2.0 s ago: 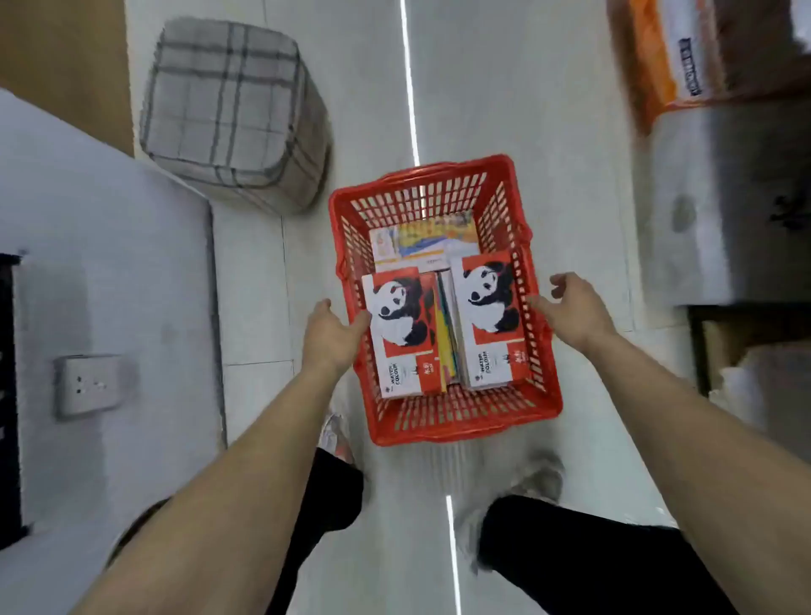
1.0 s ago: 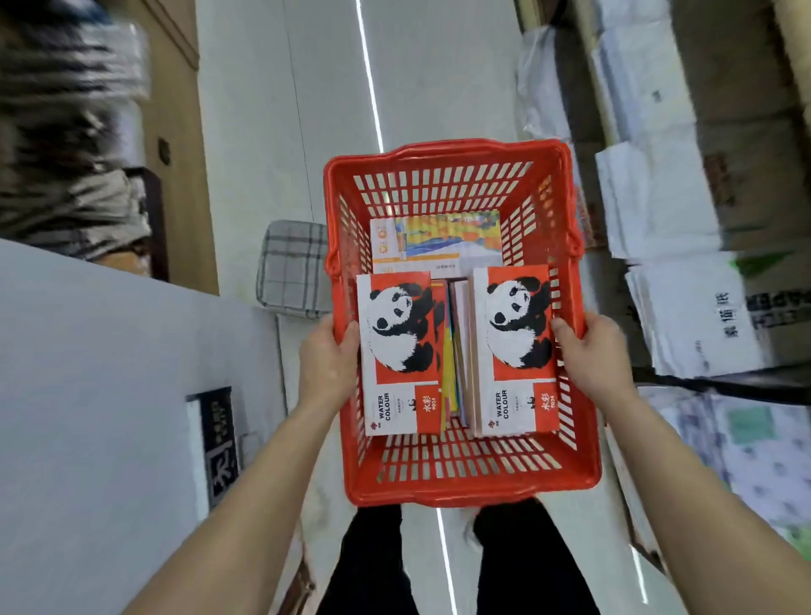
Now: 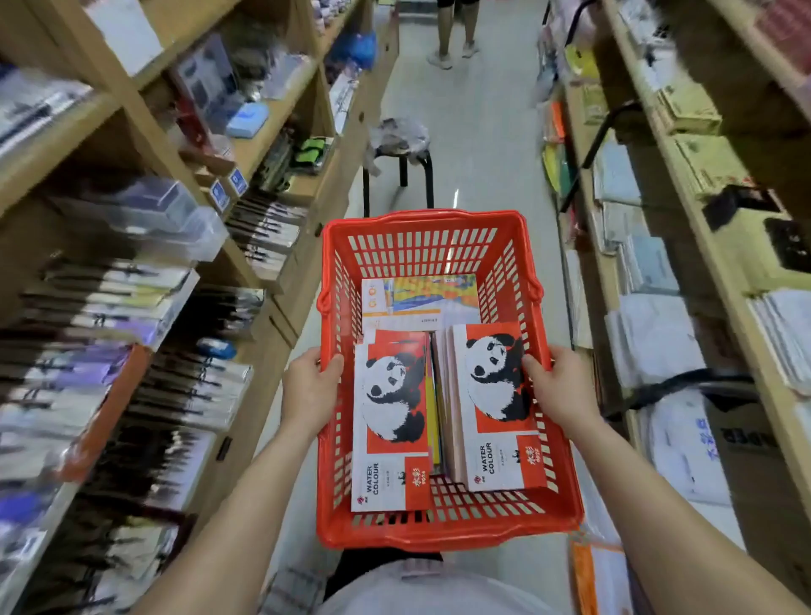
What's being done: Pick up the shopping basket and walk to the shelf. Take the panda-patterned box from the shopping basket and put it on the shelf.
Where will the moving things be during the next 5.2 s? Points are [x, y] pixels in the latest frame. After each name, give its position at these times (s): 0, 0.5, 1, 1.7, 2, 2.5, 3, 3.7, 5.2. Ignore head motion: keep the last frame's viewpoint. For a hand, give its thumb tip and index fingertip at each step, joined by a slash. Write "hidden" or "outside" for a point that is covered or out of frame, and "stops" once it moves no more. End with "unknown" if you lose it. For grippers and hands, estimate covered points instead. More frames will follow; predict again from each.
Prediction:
red shopping basket: [441, 380] [421, 146] [407, 50] [395, 46] [397, 53] [393, 44] [390, 43] [374, 11] [374, 11]
panda watercolour boxes: [392, 422] [392, 422] [392, 422] [392, 422] [392, 422] [385, 106] [380, 105] [447, 78] outside
panda watercolour boxes: [497, 406] [497, 406] [497, 406] [497, 406] [497, 406] [497, 406] [497, 406] [418, 98] outside
left hand: [338, 352]/[345, 359] [354, 152]/[361, 153] [356, 74]/[360, 78] [364, 76]/[365, 79] [367, 82]/[369, 83] [367, 87]/[368, 85] [366, 88]/[367, 90] [411, 93]/[406, 101] outside
right hand: [527, 357]/[525, 365] [476, 161]/[473, 165] [449, 72]/[448, 79] [429, 77]/[428, 80] [430, 84]/[431, 89] [383, 97]/[396, 101] [377, 94]/[388, 102] [441, 66]/[447, 71] outside

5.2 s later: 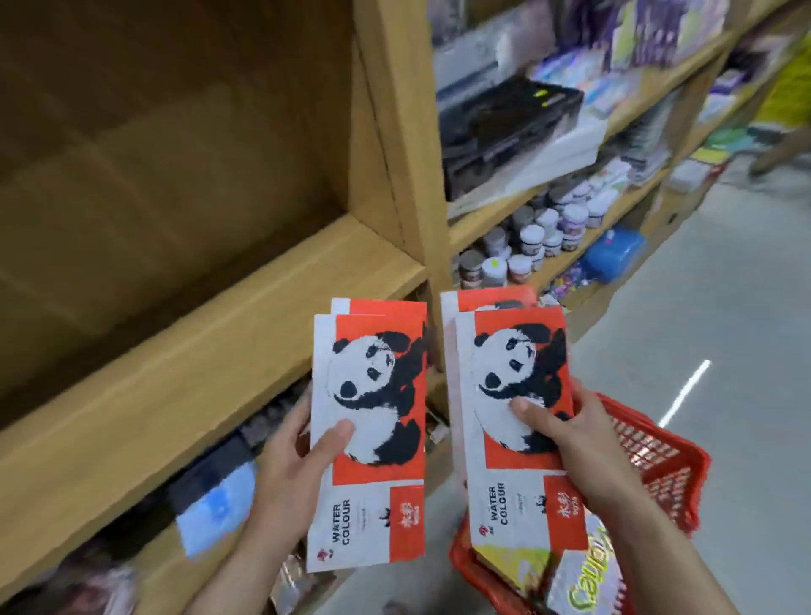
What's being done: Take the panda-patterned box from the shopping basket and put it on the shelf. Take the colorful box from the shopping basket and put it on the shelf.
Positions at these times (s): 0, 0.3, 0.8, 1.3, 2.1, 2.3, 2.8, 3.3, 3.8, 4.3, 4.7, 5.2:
red shopping basket: [608, 507] [608, 507] [608, 507] [608, 507] [608, 507] [608, 507] [608, 507] [608, 507] [608, 507] [608, 507] [608, 507] [579, 501]
panda watercolour boxes: [520, 421] [364, 312] [313, 288] [292, 291] [226, 301] [226, 301] [297, 244] [313, 227] [313, 230] [344, 232] stops
panda watercolour boxes: [369, 431] [223, 417] [170, 414] [247, 267] [301, 242] [309, 221] [338, 188] [342, 182] [336, 181] [323, 179] stops
left hand: [354, 424]/[340, 387] [157, 418]/[159, 382] [86, 410]/[74, 382] [160, 259]/[167, 244] [271, 305]/[252, 269] [276, 270]/[256, 251] [328, 263]/[297, 229] [347, 274]/[295, 226] [330, 252]/[284, 204] [407, 364]/[407, 348] [507, 475]/[493, 444] [523, 450]/[511, 424]
right hand: [514, 407]/[518, 379] [336, 303]/[337, 284] [299, 261]/[313, 259] [215, 261]/[202, 212] [324, 288]/[321, 268] [335, 258]/[350, 246] [349, 269]/[382, 231] [369, 271]/[378, 227] [356, 252]/[361, 192] [477, 332]/[488, 309] [583, 510]/[602, 506] [600, 469]/[622, 466]

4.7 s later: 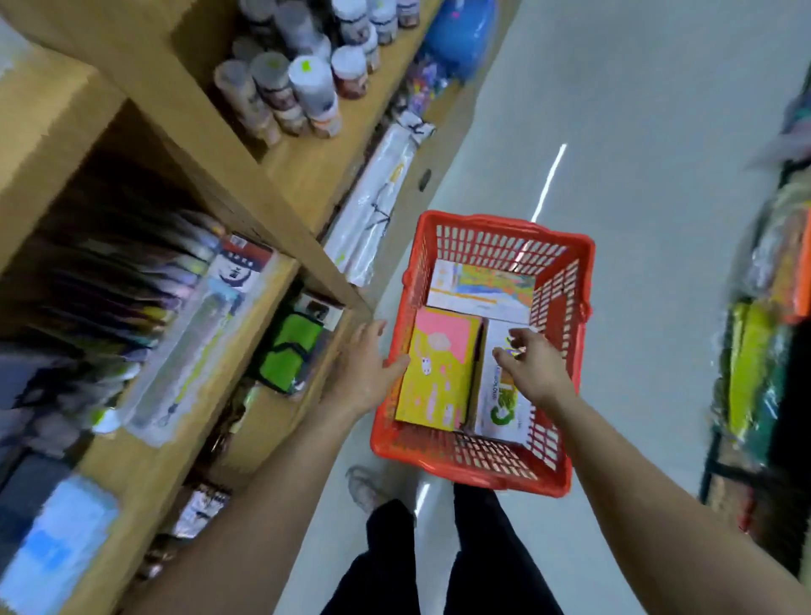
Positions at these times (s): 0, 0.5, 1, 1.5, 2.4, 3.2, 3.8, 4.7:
red shopping basket: [488, 349] [487, 340] [487, 332] [491, 334] [486, 354] [476, 368] stops
colorful landscape-print boxes: [482, 292] [482, 292] [480, 291] [478, 289] [498, 262] [538, 288] outside outside
left hand: [408, 355]/[384, 324] [422, 313]/[403, 289] [421, 291]/[408, 266] [426, 295]/[409, 268] [432, 294]/[400, 270] [519, 315]/[472, 250] unknown
right hand: [494, 352]/[510, 338] [501, 298]/[520, 286] [491, 296]/[528, 285] [491, 295]/[528, 277] [514, 268]/[532, 245] [590, 265]/[628, 197] unknown

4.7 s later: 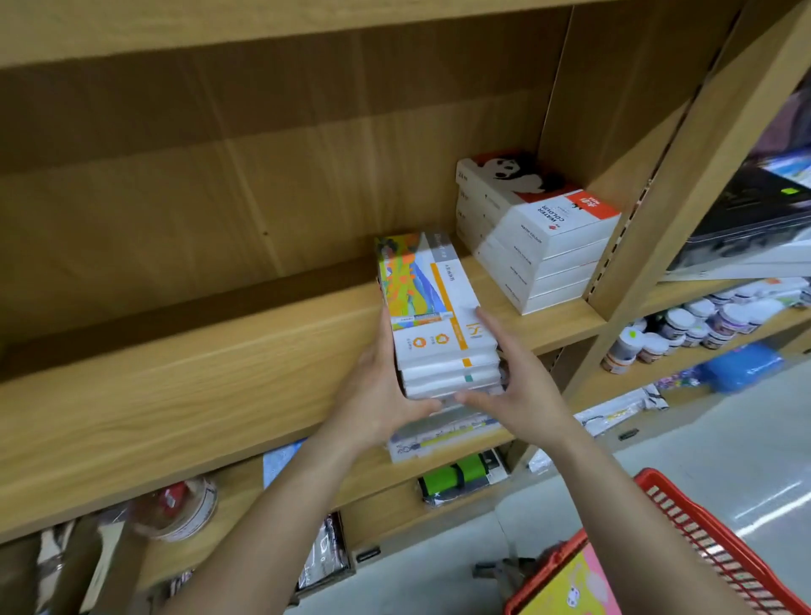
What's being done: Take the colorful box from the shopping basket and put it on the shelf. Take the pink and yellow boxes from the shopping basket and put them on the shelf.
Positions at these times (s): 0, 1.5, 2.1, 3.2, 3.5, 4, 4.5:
red shopping basket: [653, 577] [653, 577] outside outside outside stops
colorful landscape-print boxes: [437, 314] [465, 268] stops
pink and yellow boxes: [577, 590] [577, 590] [577, 604] [617, 589] [684, 588] [730, 608] [754, 556]
left hand: [450, 405]/[407, 297] [566, 545]/[560, 522] [579, 534]/[585, 527] [596, 548]/[585, 533] [663, 599]/[640, 521] [714, 591]/[687, 541] [713, 529]/[697, 478]
right hand: [453, 402]/[475, 311] [675, 566]/[681, 566] [597, 563]/[618, 552] [624, 584]/[642, 550] [705, 583]/[708, 531] [764, 573]/[802, 539] [746, 579]/[750, 539]

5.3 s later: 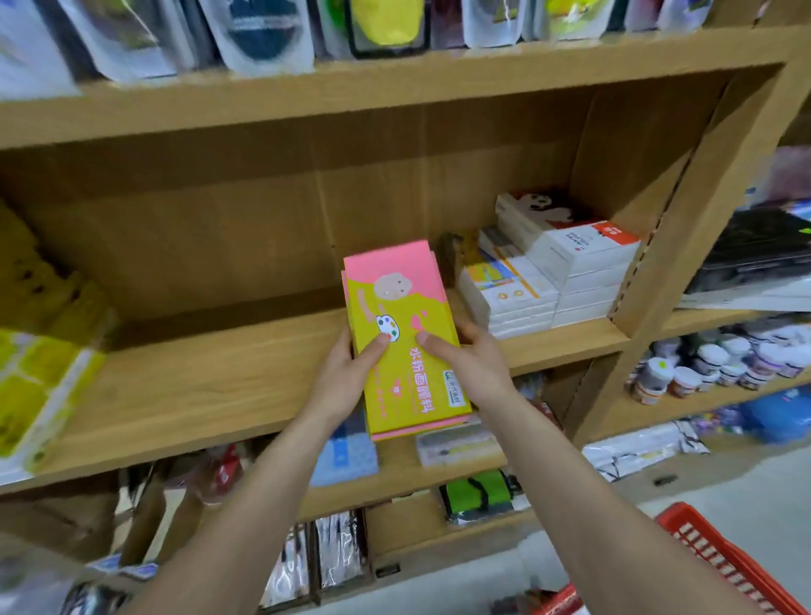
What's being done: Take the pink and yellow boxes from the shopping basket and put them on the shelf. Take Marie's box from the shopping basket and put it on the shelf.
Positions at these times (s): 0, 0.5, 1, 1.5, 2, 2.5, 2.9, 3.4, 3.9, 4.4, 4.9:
red shopping basket: [665, 583] [665, 583] [665, 583] [665, 583] [665, 583] outside outside outside [660, 543] stops
pink and yellow boxes: [403, 340] [393, 320] [428, 287] stops
Marie's watercolour boxes: outside outside outside outside outside outside outside outside outside [611, 502] [370, 379]
left hand: [388, 336]/[382, 323] [382, 362]/[366, 322] [432, 329]/[398, 291] [456, 380]/[445, 346] outside/[624, 598] outside outside outside outside/[689, 599] [609, 480]/[593, 446] [338, 369]/[351, 357]
right hand: [419, 338]/[424, 325] [425, 346]/[440, 312] [474, 345]/[489, 322] [553, 419]/[568, 400] outside outside outside outside outside [622, 501]/[641, 456] [376, 381]/[390, 327]

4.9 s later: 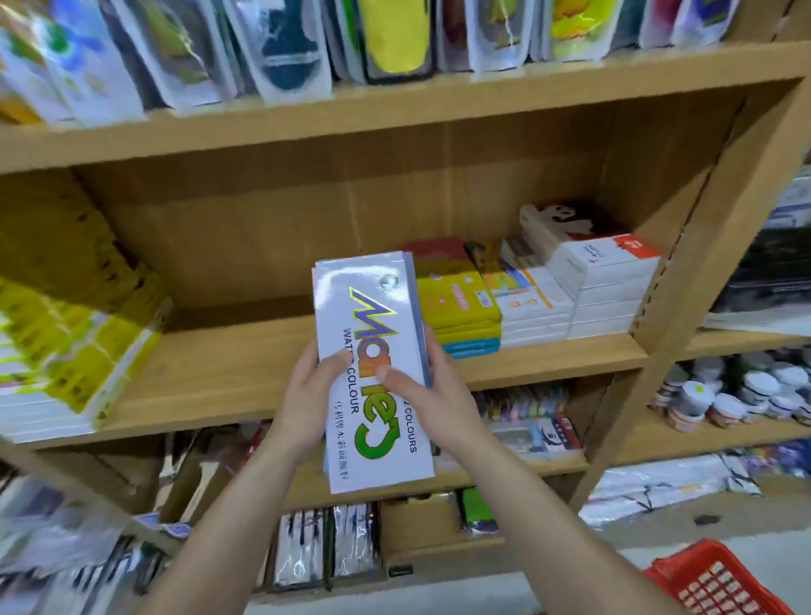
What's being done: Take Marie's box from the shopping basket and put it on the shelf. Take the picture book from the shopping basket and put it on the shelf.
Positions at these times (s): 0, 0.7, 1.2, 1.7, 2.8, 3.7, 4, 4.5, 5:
red shopping basket: [710, 590] [710, 590] [710, 590] [710, 590] [710, 590] outside outside outside outside
Marie's watercolour boxes: [374, 372] [346, 330] [350, 306] [372, 294] [395, 342] stops
picture book with abstract cover: outside outside outside outside outside outside outside outside [530, 509]
left hand: [346, 360]/[357, 350] [311, 337]/[315, 318] [340, 342]/[314, 297] [372, 360]/[332, 290] [577, 576]/[569, 545] outside/[615, 575] outside/[618, 577] outside [491, 489]/[485, 469]
right hand: [374, 372]/[395, 325] [352, 336]/[353, 309] [363, 336]/[373, 309] [395, 387]/[414, 345] outside outside outside outside [613, 551]/[611, 529]

